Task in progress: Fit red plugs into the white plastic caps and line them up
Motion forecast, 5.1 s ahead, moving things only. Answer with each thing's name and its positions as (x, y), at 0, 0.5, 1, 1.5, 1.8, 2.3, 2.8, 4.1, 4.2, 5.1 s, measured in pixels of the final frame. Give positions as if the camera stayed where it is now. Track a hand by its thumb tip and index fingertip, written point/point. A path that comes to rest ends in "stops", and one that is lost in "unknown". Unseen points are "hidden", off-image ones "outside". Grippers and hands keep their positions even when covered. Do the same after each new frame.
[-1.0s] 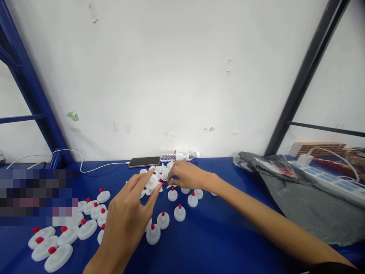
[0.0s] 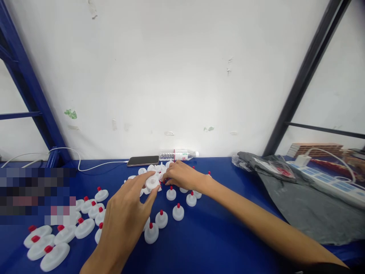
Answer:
white plastic cap: (152, 182) (150, 182) (141, 184) (150, 179) (149, 186) (159, 176) (167, 186) stops
small red plug: hidden (165, 168) (162, 173) (158, 182) (155, 189) (164, 178) (167, 181) stops
left hand: (153, 185)/(153, 172) (151, 183)/(151, 171) (137, 184)/(145, 169) (139, 189)/(152, 174) (153, 187)/(153, 175) (153, 186)/(144, 164) (146, 182)/(143, 163) (157, 186)/(157, 167) (156, 185)/(158, 167) (147, 181)/(147, 169)
right hand: (167, 184)/(164, 182) (168, 170)/(164, 171) (156, 181)/(144, 166) (155, 183)/(143, 177) (153, 184)/(146, 175) (162, 171)/(159, 180) (167, 179)/(165, 185) (160, 168)/(160, 170) (156, 173)/(154, 175) (169, 180)/(168, 183)

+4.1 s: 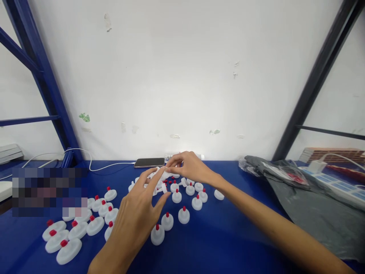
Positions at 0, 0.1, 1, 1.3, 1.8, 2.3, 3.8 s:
small red plug: hidden hidden hidden (170, 169) (165, 166) (163, 171) hidden
left hand: (164, 187)/(164, 168) (163, 186)/(166, 169) (155, 182)/(155, 170) (156, 182)/(156, 170) (156, 180)/(157, 168) (161, 183)/(163, 167) (159, 183)/(161, 168)
right hand: (167, 170)/(166, 171) (164, 174)/(161, 176) (175, 182)/(174, 185) (171, 171)/(170, 172) (166, 168)/(163, 169) (168, 172)/(163, 174) (176, 176)/(173, 179)

